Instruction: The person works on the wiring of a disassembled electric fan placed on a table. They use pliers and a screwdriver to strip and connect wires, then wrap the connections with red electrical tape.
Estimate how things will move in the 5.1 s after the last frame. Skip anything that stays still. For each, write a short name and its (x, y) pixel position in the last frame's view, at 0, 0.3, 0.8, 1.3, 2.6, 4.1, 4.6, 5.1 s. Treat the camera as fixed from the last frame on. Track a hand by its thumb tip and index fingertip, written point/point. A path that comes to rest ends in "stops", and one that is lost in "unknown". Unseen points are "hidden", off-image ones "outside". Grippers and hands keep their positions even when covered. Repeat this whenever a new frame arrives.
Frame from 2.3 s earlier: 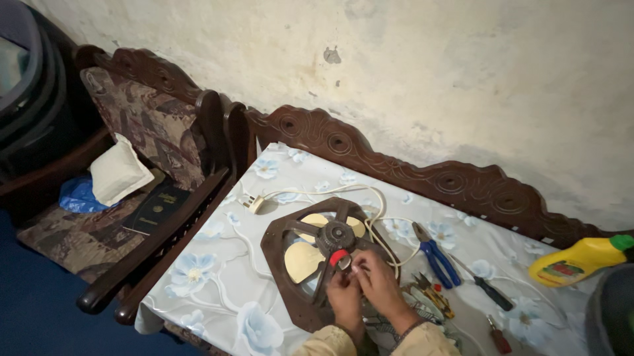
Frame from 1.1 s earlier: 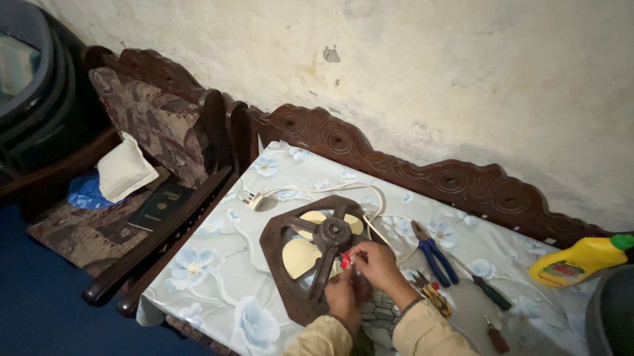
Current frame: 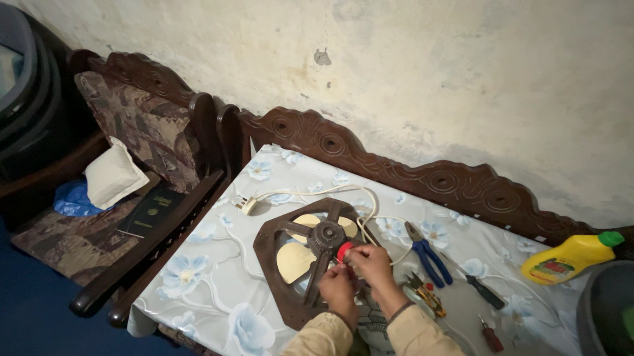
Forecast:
red electrical tape roll: (346, 251) (348, 251) (337, 265) (343, 263) (345, 266) (350, 255) (351, 261) (342, 257)
left hand: (342, 264)/(349, 267) (341, 264)/(347, 265) (353, 279)/(349, 263) (337, 259)/(348, 265) (337, 273)/(348, 280) (336, 259)/(347, 258) stops
right hand: (348, 252)/(347, 254) (348, 255)/(348, 259) (346, 281)/(345, 277) (357, 270)/(348, 255) (350, 255)/(351, 255) (347, 258)/(358, 254) (354, 275)/(361, 268) (362, 274)/(360, 266)

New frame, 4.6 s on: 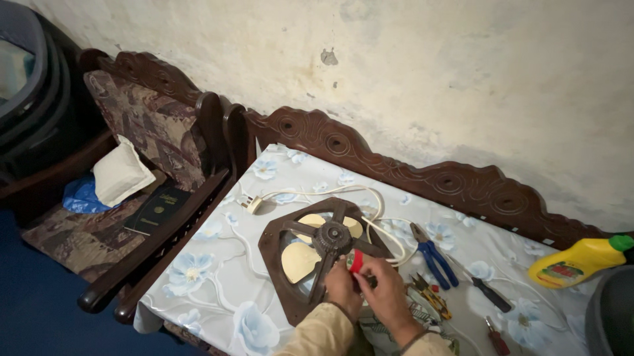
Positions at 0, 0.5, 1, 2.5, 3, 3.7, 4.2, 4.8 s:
red electrical tape roll: (355, 261) (345, 258) (353, 246) (352, 274) (349, 261) (353, 253) (344, 271) (351, 255)
left hand: (342, 255)/(351, 256) (338, 255)/(351, 259) (347, 260)/(351, 259) (351, 263)/(353, 262) (355, 265)/(356, 268) (342, 260)/(349, 260) (337, 254)/(341, 258) (342, 249)/(352, 260)
right hand: (357, 275)/(365, 269) (365, 274)/(363, 266) (358, 249)/(357, 248) (359, 257)/(357, 256) (357, 264)/(358, 260) (350, 257)/(352, 260) (362, 289)/(355, 279) (362, 280)/(358, 263)

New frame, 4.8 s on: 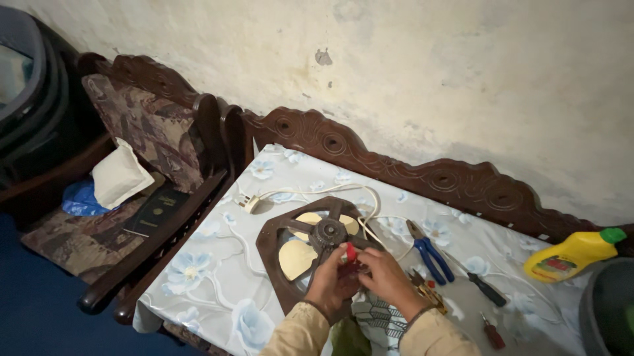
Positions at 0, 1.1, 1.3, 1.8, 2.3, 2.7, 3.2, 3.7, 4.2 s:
red electrical tape roll: (350, 252) (354, 237) (352, 248) (354, 250) (355, 252) (357, 254) (355, 259) (356, 253) (364, 240)
left hand: (341, 246)/(351, 257) (363, 249)/(351, 245) (364, 261)/(357, 241) (356, 284)/(355, 274) (360, 282)/(360, 276) (349, 262)/(345, 255) (355, 253)/(355, 258) (358, 254)/(356, 257) (353, 253)/(358, 253)
right hand: (361, 277)/(357, 260) (359, 258)/(359, 254) (358, 255)/(358, 250) (361, 257)/(355, 260) (358, 262)/(353, 258) (364, 254)/(360, 246) (359, 255)/(356, 256) (360, 248)/(359, 246) (367, 240)/(375, 231)

